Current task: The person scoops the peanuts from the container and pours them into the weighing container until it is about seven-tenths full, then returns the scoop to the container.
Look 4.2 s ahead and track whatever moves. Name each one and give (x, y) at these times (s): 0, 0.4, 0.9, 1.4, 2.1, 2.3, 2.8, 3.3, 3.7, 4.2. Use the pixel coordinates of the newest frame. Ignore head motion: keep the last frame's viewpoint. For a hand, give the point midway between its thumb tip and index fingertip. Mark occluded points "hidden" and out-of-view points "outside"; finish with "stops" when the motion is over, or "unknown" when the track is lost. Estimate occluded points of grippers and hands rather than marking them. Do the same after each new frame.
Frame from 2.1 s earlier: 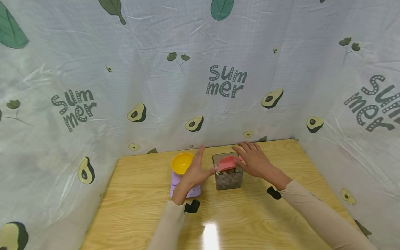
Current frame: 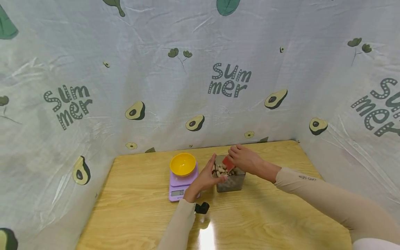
pink plastic scoop: (229, 163) (229, 164) (228, 166) (228, 165) (231, 163) (232, 162) (226, 154) (213, 153) (203, 155) (195, 158)
left hand: (218, 164) (219, 164) (219, 165) (219, 165) (219, 165) (218, 164) (202, 156) (181, 159) (177, 164) (176, 166)
right hand: (231, 158) (232, 161) (230, 165) (230, 162) (237, 161) (238, 159) (234, 153) (220, 151) (209, 153) (200, 154)

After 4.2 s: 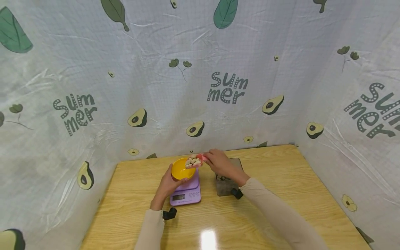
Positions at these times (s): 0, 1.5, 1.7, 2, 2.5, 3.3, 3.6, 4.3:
pink plastic scoop: (195, 162) (209, 151) (215, 152) (225, 154) (233, 161) (233, 166) (230, 169) (229, 172)
left hand: (177, 170) (175, 165) (179, 162) (195, 162) (216, 169) (219, 169) stops
right hand: (200, 158) (216, 151) (222, 152) (232, 155) (240, 159) (236, 162) (232, 164) (231, 167)

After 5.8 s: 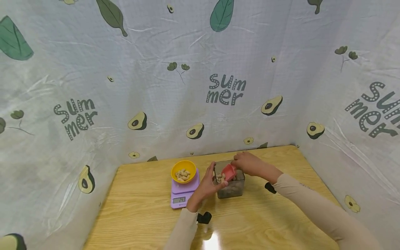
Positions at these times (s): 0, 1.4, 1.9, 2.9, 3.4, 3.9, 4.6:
pink plastic scoop: (229, 172) (228, 171) (227, 173) (224, 168) (224, 167) (229, 167) (227, 157)
left hand: (218, 171) (218, 171) (219, 171) (218, 171) (218, 171) (218, 171) (210, 164)
right hand: (231, 169) (228, 165) (229, 168) (227, 166) (230, 165) (235, 166) (234, 156)

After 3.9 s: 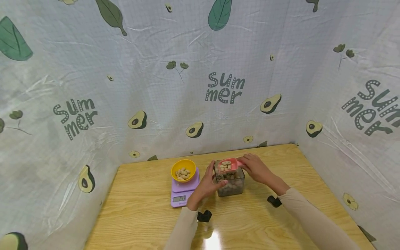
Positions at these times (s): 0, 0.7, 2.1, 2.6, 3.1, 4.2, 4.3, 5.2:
pink plastic scoop: (229, 165) (226, 155) (195, 157) (191, 161) (190, 161) (224, 155) (226, 156) (235, 168)
left hand: (218, 170) (210, 162) (176, 170) (177, 172) (177, 172) (187, 160) (191, 159) (218, 168)
right hand: (235, 164) (233, 154) (200, 155) (195, 157) (192, 155) (231, 154) (234, 155) (239, 164)

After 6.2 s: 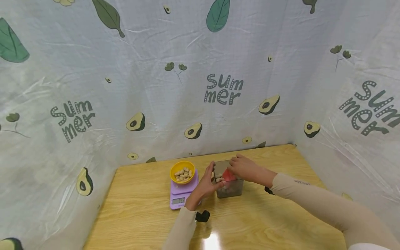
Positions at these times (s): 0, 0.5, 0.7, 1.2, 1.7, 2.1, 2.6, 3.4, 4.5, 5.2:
pink plastic scoop: (228, 176) (225, 174) (224, 171) (223, 168) (227, 166) (229, 162) (220, 154) (200, 155) (190, 162) (197, 160)
left hand: (217, 170) (217, 170) (218, 170) (218, 170) (218, 171) (214, 169) (199, 159) (176, 167) (176, 173) (176, 174)
right hand: (229, 171) (227, 171) (226, 169) (226, 165) (233, 164) (236, 160) (228, 153) (207, 154) (192, 159) (201, 157)

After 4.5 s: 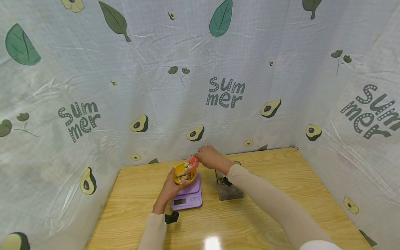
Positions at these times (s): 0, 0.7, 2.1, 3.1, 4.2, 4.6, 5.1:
pink plastic scoop: (192, 164) (199, 161) (233, 166) (232, 173) (227, 177) (226, 176) (224, 173)
left hand: (178, 175) (178, 175) (204, 166) (220, 172) stops
right hand: (194, 161) (203, 159) (239, 164) (235, 170) (228, 175) (228, 174) (227, 170)

